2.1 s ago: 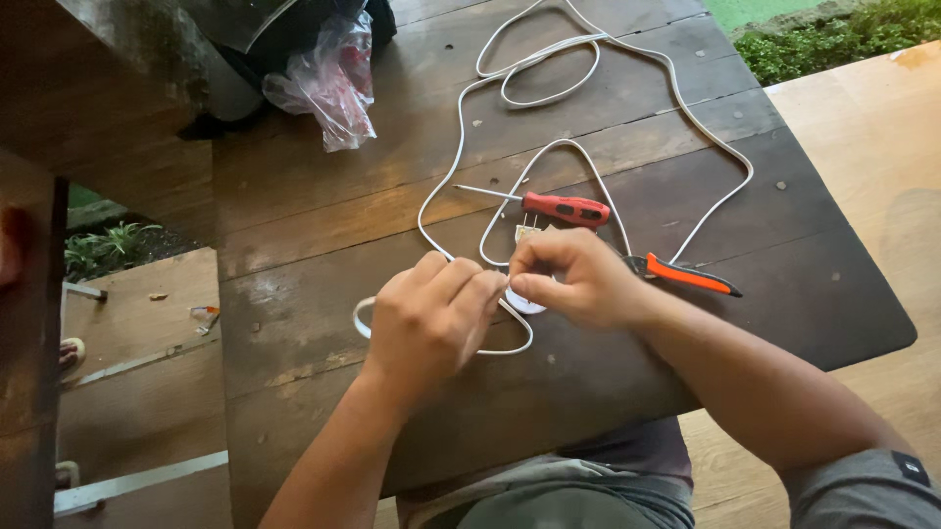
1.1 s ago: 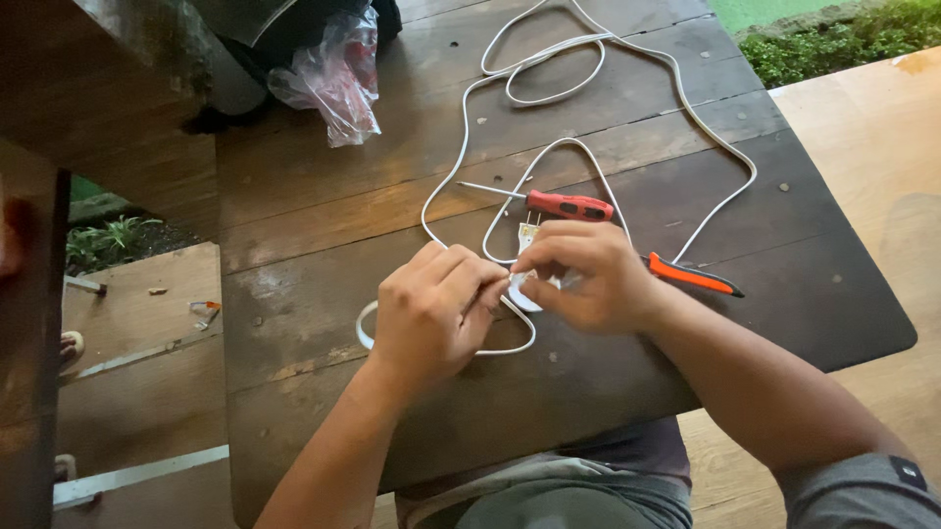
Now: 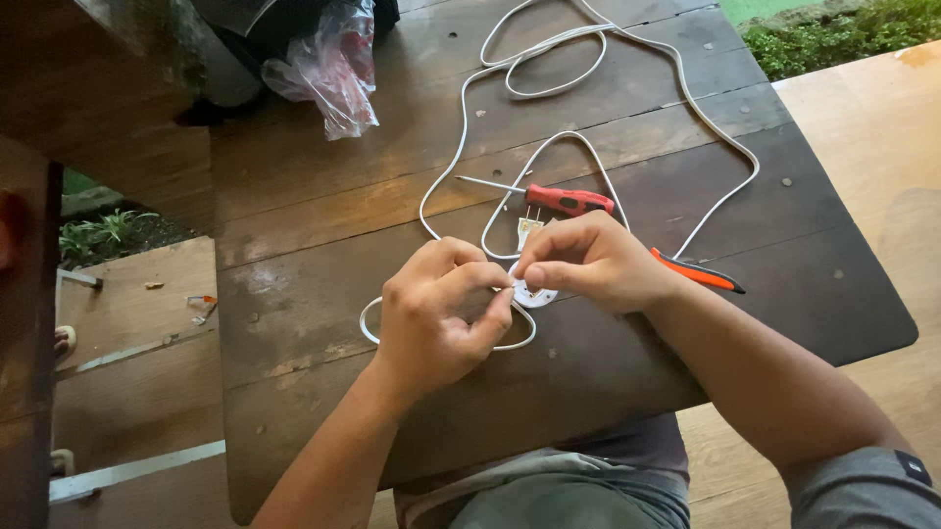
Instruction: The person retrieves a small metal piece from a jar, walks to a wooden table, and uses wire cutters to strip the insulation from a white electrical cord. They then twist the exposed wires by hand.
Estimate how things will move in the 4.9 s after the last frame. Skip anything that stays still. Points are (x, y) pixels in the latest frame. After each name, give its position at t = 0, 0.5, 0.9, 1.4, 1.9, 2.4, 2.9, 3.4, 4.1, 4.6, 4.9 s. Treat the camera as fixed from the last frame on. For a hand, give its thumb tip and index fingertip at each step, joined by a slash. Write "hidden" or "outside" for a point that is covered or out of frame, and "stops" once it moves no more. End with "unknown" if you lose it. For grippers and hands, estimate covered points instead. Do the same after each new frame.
round white lamp socket: (532, 291) (532, 291) (532, 291) (532, 291) (532, 291) (532, 291) (532, 291) (542, 292) (556, 308) stops
left hand: (505, 293)/(501, 282) (507, 301)/(508, 287) (504, 282)/(501, 275) (515, 283)/(508, 269) (506, 276)/(506, 262) (509, 280)/(506, 266) (468, 250)/(472, 259) (460, 242)/(465, 241) (481, 254)/(483, 254) (500, 271)/(499, 263) (498, 268)/(495, 260)
right hand: (532, 277)/(523, 278) (523, 295)/(519, 291) (519, 276)/(517, 263) (521, 266)/(521, 255) (521, 274)/(520, 259) (524, 273)/(532, 264) (546, 219)/(542, 211) (551, 324)/(522, 270) (556, 256)/(545, 244) (542, 253)/(532, 244) (538, 243)/(524, 244)

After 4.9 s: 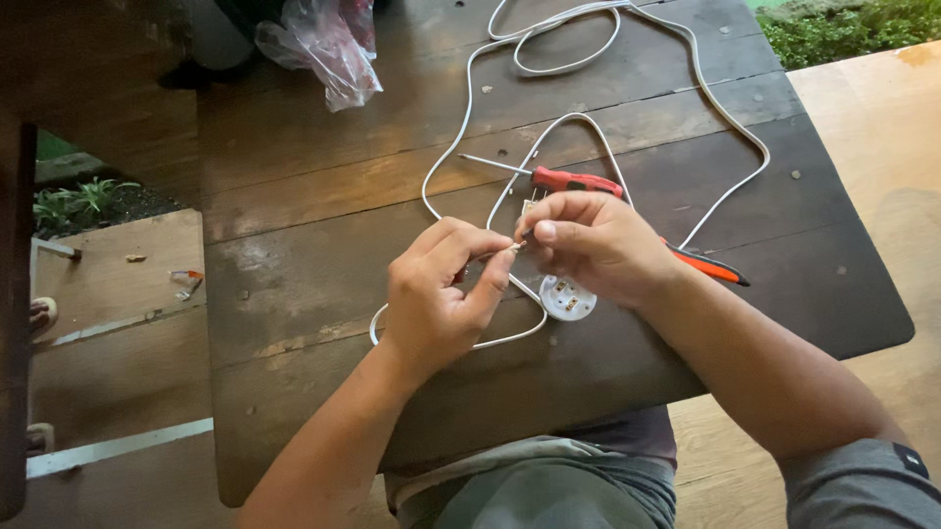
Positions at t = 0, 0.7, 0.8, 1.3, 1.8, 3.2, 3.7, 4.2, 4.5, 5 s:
white electrical cord: (538, 301) (537, 299) (537, 299) (537, 299) (537, 299) (540, 296) (544, 315) (540, 299) (548, 309) (555, 314)
orange-handled wire stripper: (688, 260) (688, 260) (688, 260) (688, 260) (688, 260) (688, 260) (688, 260) (688, 260) (666, 278) (705, 282)
small metal terminal piece: (526, 235) (515, 236) (515, 238) (514, 238) (512, 241) (523, 247) (522, 267) (498, 240) (516, 270) (511, 279)
left hand: (504, 252)/(502, 244) (498, 248)/(495, 240) (498, 247)/(495, 239) (498, 245)/(495, 238) (501, 246)/(498, 239) (504, 257)/(505, 243) (506, 275)/(518, 268) (487, 248)/(490, 249) (504, 276)/(514, 276) (500, 283)/(513, 277)
right hand: (544, 227)/(530, 228) (534, 231)/(522, 231) (534, 233)/(522, 229) (529, 239)/(521, 234) (529, 243)/(522, 234) (538, 249)/(542, 238) (535, 278)/(539, 256) (634, 281)/(666, 215) (646, 342)/(700, 249) (690, 318)/(734, 241)

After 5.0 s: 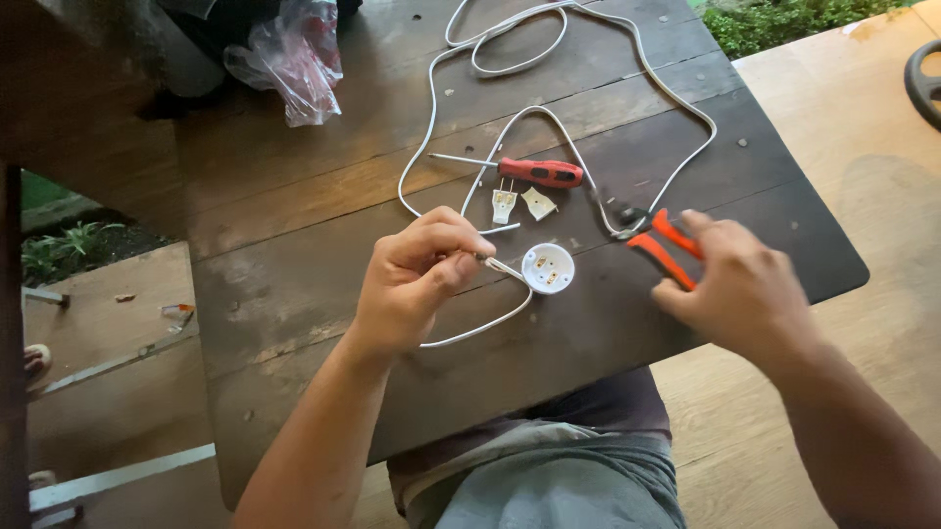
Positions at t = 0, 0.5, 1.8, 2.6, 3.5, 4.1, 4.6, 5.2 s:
white electrical cord: (526, 285) (522, 286) (519, 271) stops
orange-handled wire stripper: (653, 235) (540, 202) (476, 169) (476, 174) (478, 167) (481, 164) (484, 164) (486, 171)
small metal terminal piece: (482, 257) (465, 228) hidden (422, 213) hidden hidden hidden hidden
left hand: (472, 262)/(484, 255) (446, 238)/(463, 222) (396, 201)/(395, 203) (405, 215)/(414, 210) (426, 241)/(439, 240) (432, 247)/(446, 247) (433, 250)/(445, 251) (445, 267)/(455, 265)
right hand: (660, 285)/(691, 208) (561, 231)/(577, 140) (512, 200)/(503, 150) (514, 231)/(488, 157) (510, 210)/(500, 155) (517, 191)/(502, 157) (515, 189)/(509, 159) (513, 205)/(523, 177)

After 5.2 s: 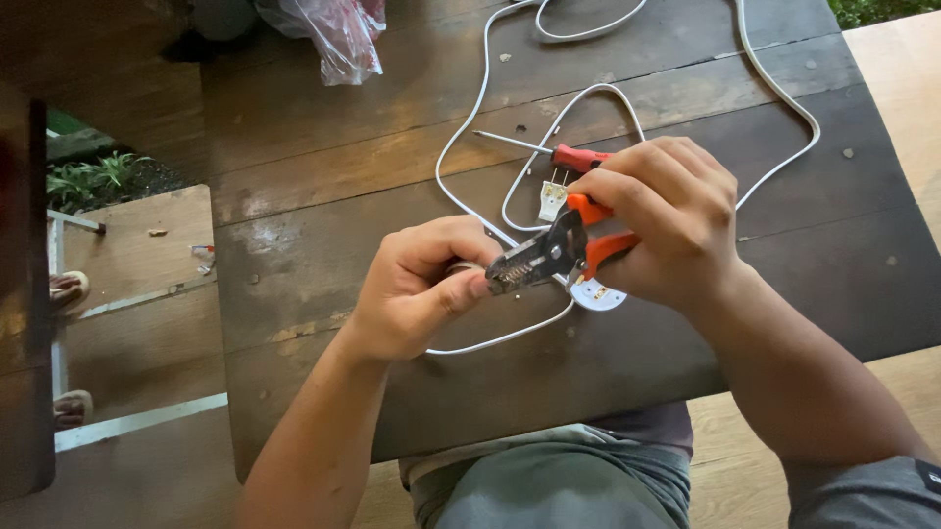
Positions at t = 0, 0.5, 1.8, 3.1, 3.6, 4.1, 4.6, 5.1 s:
left hand: (483, 282)/(493, 278) (489, 295)/(498, 288) (499, 273)/(492, 257) (496, 261)/(492, 244) (494, 255)/(487, 242) (510, 280)/(489, 238) (538, 306)/(517, 244) (548, 314)/(525, 259)
right hand: (567, 212)/(587, 186) (575, 206)/(593, 198) (565, 213)/(575, 157) (560, 212)/(579, 172) (556, 214)/(582, 183) (582, 204)/(594, 196) (575, 222)/(586, 211) (572, 221)/(582, 219)

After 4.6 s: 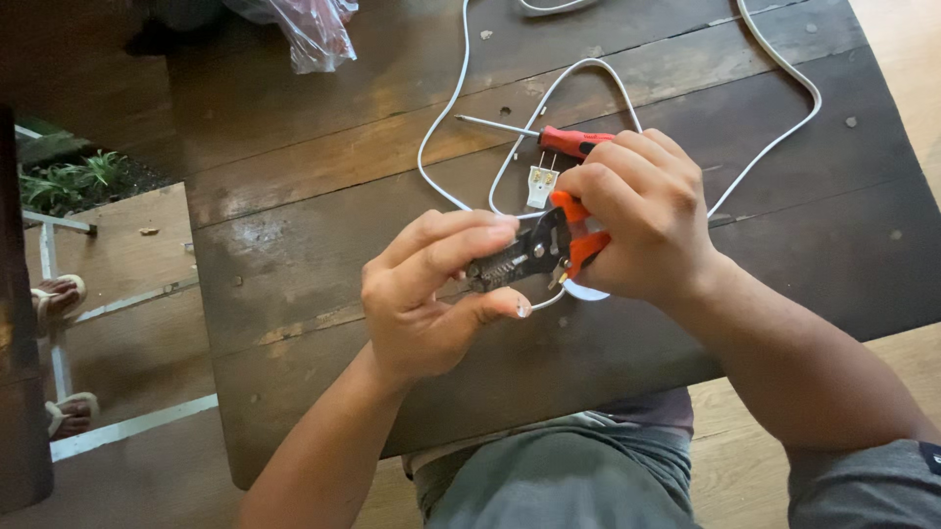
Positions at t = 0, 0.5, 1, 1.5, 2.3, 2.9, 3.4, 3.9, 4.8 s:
orange-handled wire stripper: (560, 238) (560, 246) (558, 240) (572, 232) (563, 222) (569, 217) (525, 211) (563, 198) (559, 212)
left hand: (527, 303)/(502, 240) (537, 311)/(510, 255) (533, 303)/(507, 243) (503, 280)/(488, 254) (493, 265)/(481, 246) (480, 275)/(482, 251) (533, 278)/(541, 265) (471, 255)/(463, 237) (473, 247)/(467, 229)
right hand: (564, 211)/(574, 199) (561, 210)/(571, 208) (560, 210)/(571, 200) (554, 191)/(581, 186) (540, 181)/(541, 144) (523, 229)/(558, 141) (531, 212)/(528, 132) (557, 179)/(567, 134) (532, 186)/(569, 168)

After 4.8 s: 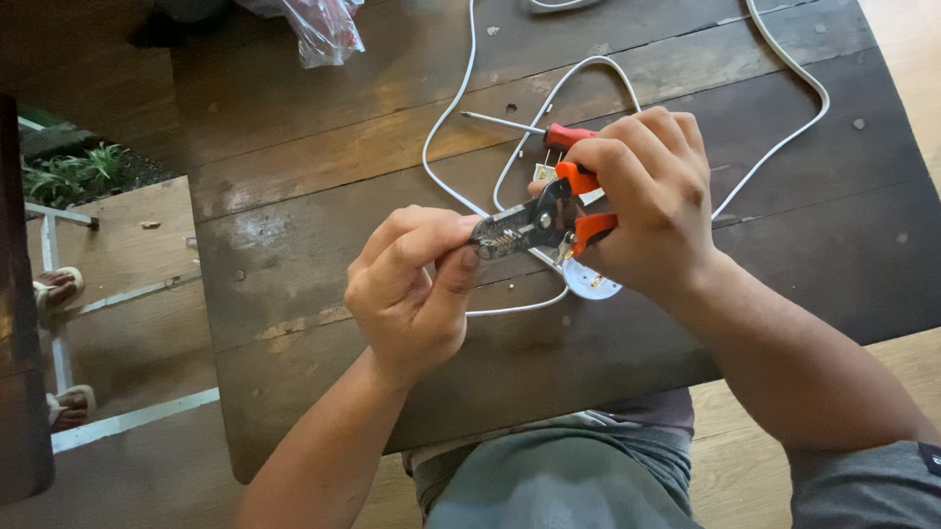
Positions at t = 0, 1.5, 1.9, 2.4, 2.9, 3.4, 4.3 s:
orange-handled wire stripper: (565, 210) (554, 232) (560, 217) (571, 206) stops
left hand: (478, 244)/(472, 226) (529, 279)/(510, 240) (528, 277)/(506, 216) (470, 251)/(475, 236) (458, 247)/(469, 227) (461, 239)/(471, 229) (471, 235)/(477, 226)
right hand: (538, 184)/(575, 166) (548, 202)/(564, 192) (554, 188)/(577, 176) (580, 182)/(592, 158) (568, 183)/(587, 159) (562, 184)/(584, 161) (590, 171)/(596, 173)

